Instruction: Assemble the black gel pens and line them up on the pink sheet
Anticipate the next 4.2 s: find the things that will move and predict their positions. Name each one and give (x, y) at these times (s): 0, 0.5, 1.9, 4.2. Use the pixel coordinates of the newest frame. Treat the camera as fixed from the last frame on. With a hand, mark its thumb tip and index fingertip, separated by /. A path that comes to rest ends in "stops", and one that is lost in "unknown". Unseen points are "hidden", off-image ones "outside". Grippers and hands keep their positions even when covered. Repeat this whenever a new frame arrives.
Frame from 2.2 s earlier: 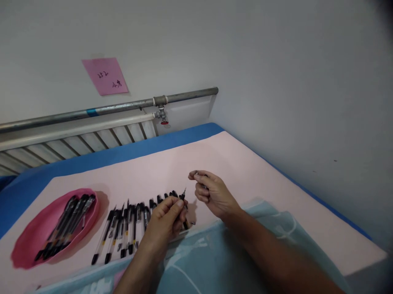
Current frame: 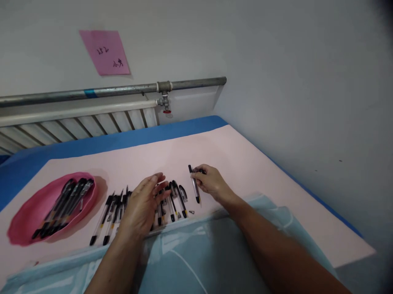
black gel pen: (194, 184) (189, 191) stops
black pen cap: (200, 171) (193, 177) (203, 180) (187, 185)
thin black ink refill: (196, 186) (192, 192) (190, 194) hidden
left hand: (159, 176)/(160, 176) (163, 178)/(163, 178) (166, 181)/(166, 181) unknown
right hand: (192, 174)/(194, 172) (187, 181)/(186, 180) (200, 187)/(194, 178) (192, 174)/(187, 175)

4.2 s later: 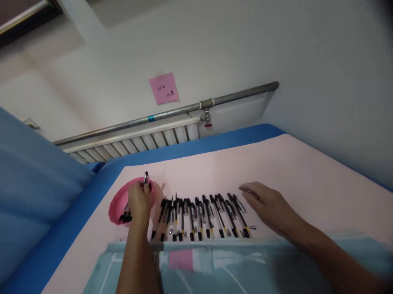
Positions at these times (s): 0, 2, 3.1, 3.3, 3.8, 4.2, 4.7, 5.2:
black gel pen: hidden (236, 212) (237, 213) (236, 213) (237, 214) (237, 217) (233, 218) (226, 222)
black pen cap: hidden (257, 199) (258, 199) (255, 199) (258, 199) (272, 193) (259, 198) (256, 194)
right hand: (245, 192)/(238, 191) (238, 196)/(243, 200) (238, 195)/(240, 197) (237, 195)/(237, 197) (238, 196)/(238, 198) (253, 186)/(252, 185) (239, 195)/(241, 198) (245, 192)/(248, 194)

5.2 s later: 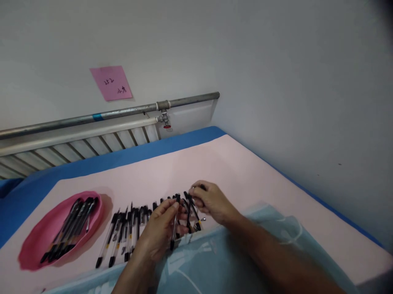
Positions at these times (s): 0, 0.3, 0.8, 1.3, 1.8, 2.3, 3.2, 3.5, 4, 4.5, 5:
black gel pen: (175, 222) (177, 220) (184, 225) (207, 198) (201, 204) (199, 207) stops
black pen cap: (201, 188) (198, 192) (196, 194) (214, 175) (200, 183) (203, 192) (210, 208) (209, 198) (200, 196) (195, 196) (195, 196)
thin black ink refill: (189, 212) (185, 219) (187, 228) (208, 198) (205, 205) (202, 207) (201, 207) (201, 207) (201, 207) hidden hidden
left hand: (182, 202)/(181, 201) (184, 203)/(187, 203) (188, 208)/(183, 193) (177, 202)/(174, 193) (181, 203)/(180, 198) (181, 204)/(180, 200) (183, 210)/(182, 204) (184, 211)/(183, 205) (183, 212)/(183, 205) (136, 194)/(137, 189) (89, 211)/(85, 210)
right hand: (193, 188)/(195, 189) (184, 194)/(187, 196) (183, 198)/(186, 198) (203, 178)/(207, 179) (195, 187)/(196, 188) (200, 196)/(200, 198) (218, 214)/(214, 217) (211, 203)/(205, 201) (206, 201)/(201, 200) (202, 198)/(200, 200) (201, 194)/(200, 196)

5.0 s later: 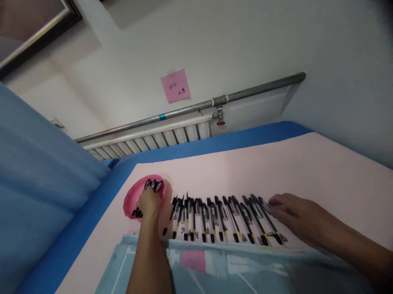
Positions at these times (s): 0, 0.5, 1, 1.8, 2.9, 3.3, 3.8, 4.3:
black gel pen: hidden (245, 204) (261, 216) (257, 219) (257, 221) (256, 220) (257, 220) (254, 221)
black pen cap: hidden (247, 192) (263, 206) (279, 203) (282, 204) (287, 205) (283, 205) (309, 195)
left hand: (158, 191)/(155, 189) (249, 204)/(249, 210) (268, 216)/(266, 222) (262, 217)/(255, 218) (265, 216)/(259, 224) (264, 215)/(257, 221) stops
right hand: (271, 205)/(268, 208) (270, 192)/(252, 191) (268, 194)/(261, 204) (261, 201)/(265, 206) (260, 201)/(262, 204) (262, 201)/(259, 201) (261, 200)/(261, 202) (281, 187)/(278, 189)

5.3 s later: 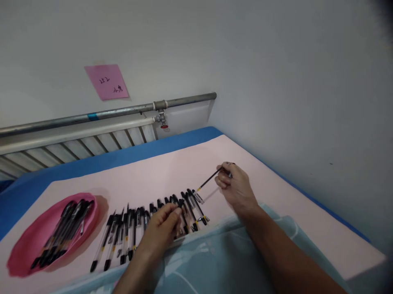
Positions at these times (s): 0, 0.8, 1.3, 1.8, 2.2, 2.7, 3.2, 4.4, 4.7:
black gel pen: (178, 215) (194, 230) (212, 196) (203, 202) stops
black pen cap: (229, 174) (192, 196) (209, 174) (204, 181) (205, 182) (213, 198) (211, 198) (200, 195) (200, 195)
thin black ink refill: (209, 179) (196, 230) (215, 197) (212, 202) (207, 202) (207, 203) (207, 203) hidden hidden
left hand: (183, 206)/(183, 215) (190, 211)/(189, 222) (180, 205)/(183, 207) (180, 205)/(183, 207) (181, 207)/(184, 210) (181, 208)/(185, 212) (183, 210)/(186, 215) (109, 196)/(113, 194) (86, 212)/(84, 210)
right hand: (219, 166)/(222, 170) (182, 199)/(184, 201) (205, 177)/(208, 179) (203, 183)/(202, 185) (203, 185)/(203, 188) (218, 202)/(214, 205) (215, 203)/(211, 206) (209, 184)/(206, 184) (207, 185)/(204, 186)

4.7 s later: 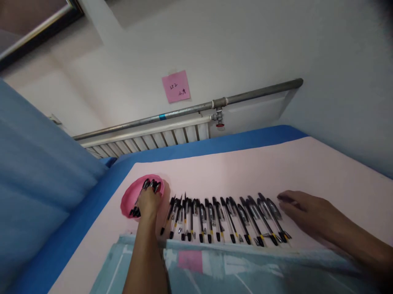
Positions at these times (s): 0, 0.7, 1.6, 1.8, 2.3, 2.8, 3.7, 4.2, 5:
black gel pen: hidden (212, 191) (246, 221) (248, 218) (250, 223) (250, 223) (251, 224) (250, 223) (250, 228)
black pen cap: hidden (214, 181) (301, 211) hidden hidden hidden hidden hidden hidden
left hand: (157, 190)/(155, 189) (213, 189)/(214, 196) (257, 217)/(252, 223) (256, 219)/(253, 225) (257, 217)/(254, 227) (256, 217)/(252, 228) (259, 217)/(253, 230) (259, 217)/(252, 228) (260, 221)/(253, 232)
right hand: (281, 200)/(275, 200) (273, 194)/(262, 196) (287, 190)/(283, 190) (253, 207)/(257, 213) (258, 207)/(251, 208) (258, 205)/(258, 206) (259, 202)/(260, 206) (257, 208)/(257, 207) (269, 199)/(271, 202)

